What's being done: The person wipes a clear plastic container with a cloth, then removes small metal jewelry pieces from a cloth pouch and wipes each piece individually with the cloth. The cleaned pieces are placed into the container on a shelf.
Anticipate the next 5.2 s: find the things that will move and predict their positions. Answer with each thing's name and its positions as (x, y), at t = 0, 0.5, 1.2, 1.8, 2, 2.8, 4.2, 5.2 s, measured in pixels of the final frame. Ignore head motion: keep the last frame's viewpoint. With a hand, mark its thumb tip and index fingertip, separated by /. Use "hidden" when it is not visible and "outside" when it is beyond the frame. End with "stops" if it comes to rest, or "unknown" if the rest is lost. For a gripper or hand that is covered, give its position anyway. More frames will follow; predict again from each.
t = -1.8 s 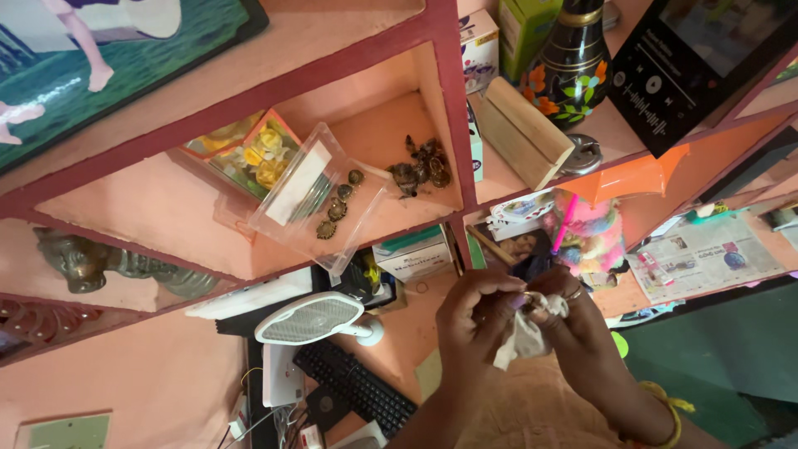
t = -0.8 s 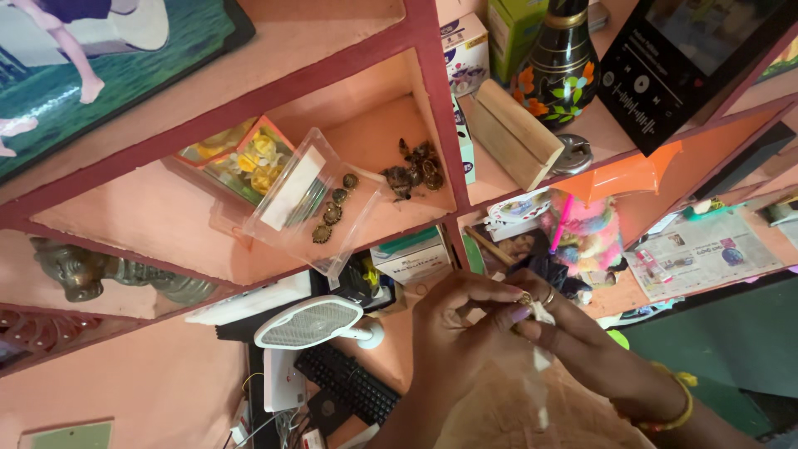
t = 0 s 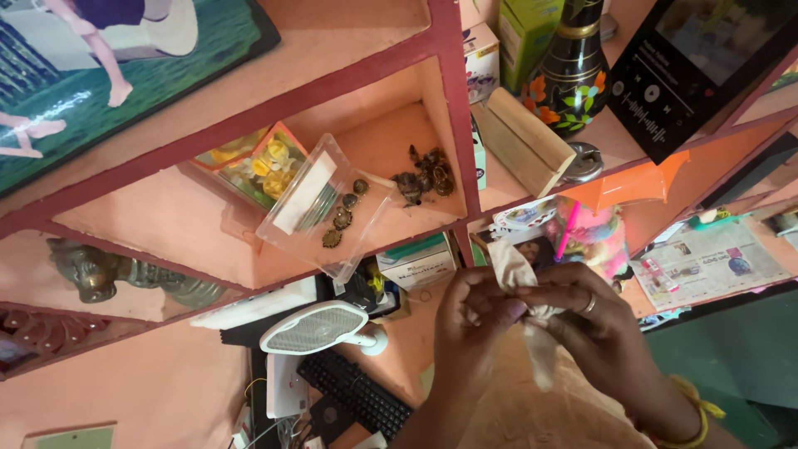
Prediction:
white wiping cloth: (524, 299) (531, 338) (553, 317) (542, 324) (545, 321) (534, 328) (491, 277) (533, 338)
small gold jhumka earring: hidden hidden (323, 259) (312, 252) (315, 253) (317, 243) stops
large gold jhumka earring: (443, 178) (443, 178) (443, 178) (443, 178) (443, 178) (443, 178) hidden (534, 312)
left hand: (520, 305)/(503, 279) (539, 330)/(506, 288) (319, 259)/(308, 249) (306, 245)/(301, 240) (307, 245)/(302, 240) (427, 196)/(423, 180) (496, 292)/(486, 277) (523, 305)/(479, 292)
right hand: (542, 324)/(529, 298) (546, 293)/(537, 293) (592, 270)/(576, 274) (557, 302)/(562, 286) (576, 287)/(560, 283) (573, 286)/(555, 281) (508, 315)/(497, 284) (541, 336)/(537, 293)

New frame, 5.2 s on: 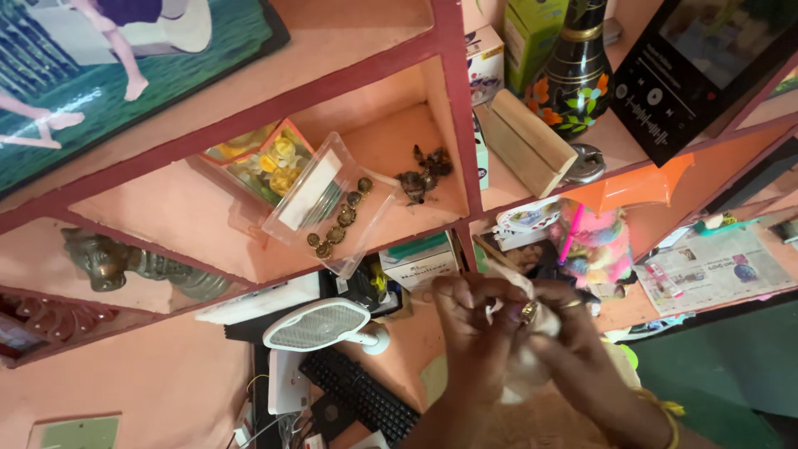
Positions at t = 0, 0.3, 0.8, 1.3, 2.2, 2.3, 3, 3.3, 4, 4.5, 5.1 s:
white wiping cloth: (529, 337) (530, 345) (524, 357) (522, 289) (544, 329) (541, 329) (491, 326) (511, 323) (520, 330) (524, 352) (558, 313)
large gold jhumka earring: (529, 312) (536, 311) (509, 319) (519, 323) (542, 351) (542, 353) hidden hidden (507, 345) (531, 336) (532, 317)
left hand: (518, 305)/(474, 293) (523, 307)/(479, 296) (493, 308)/(457, 280) (501, 304)/(470, 283) (514, 339)/(528, 324) (523, 356)/(534, 332) (487, 323)/(495, 311) (489, 328)/(497, 316) (531, 341)/(543, 331) (544, 343)/(547, 328) (513, 320)/(514, 307)
right hand: (537, 335)/(532, 293) (545, 315)/(513, 306) (554, 305)/(535, 301) (573, 294)/(545, 268) (529, 367)/(543, 333) (524, 365)/(546, 337) (520, 358)/(510, 344) (524, 346)/(527, 333) (533, 369)/(515, 289) (530, 340)/(494, 317) (572, 298)/(555, 278)

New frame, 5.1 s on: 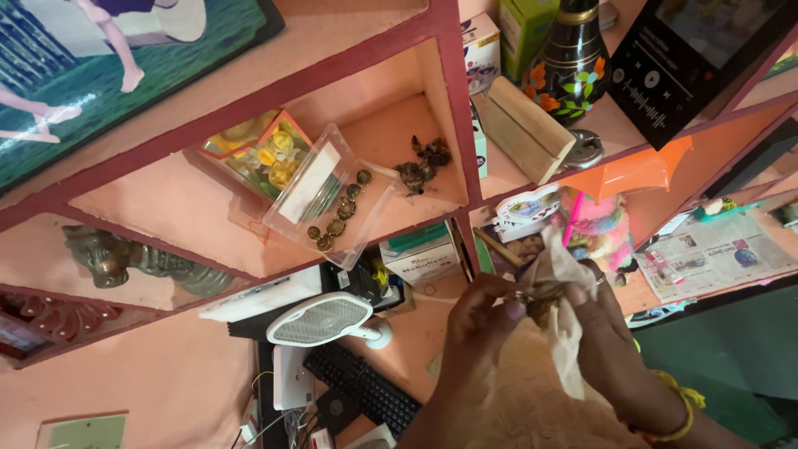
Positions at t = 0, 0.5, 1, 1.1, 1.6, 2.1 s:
white wiping cloth: (562, 299) (539, 302) (558, 303) (562, 312) (554, 317) (561, 313)
large gold jhumka earring: (536, 302) (543, 343) (529, 317) (522, 316) (530, 327) (536, 304)
left hand: (518, 304)/(518, 291) (538, 322)/(548, 308) (500, 296)/(516, 285) (498, 294)/(513, 278) (523, 305)/(523, 276) (522, 301)/(497, 269)
right hand: (577, 284)/(559, 265) (533, 335)/(520, 295) (558, 309)/(578, 288) (548, 324)/(569, 286) (555, 313)/(562, 293) (574, 284)/(561, 272)

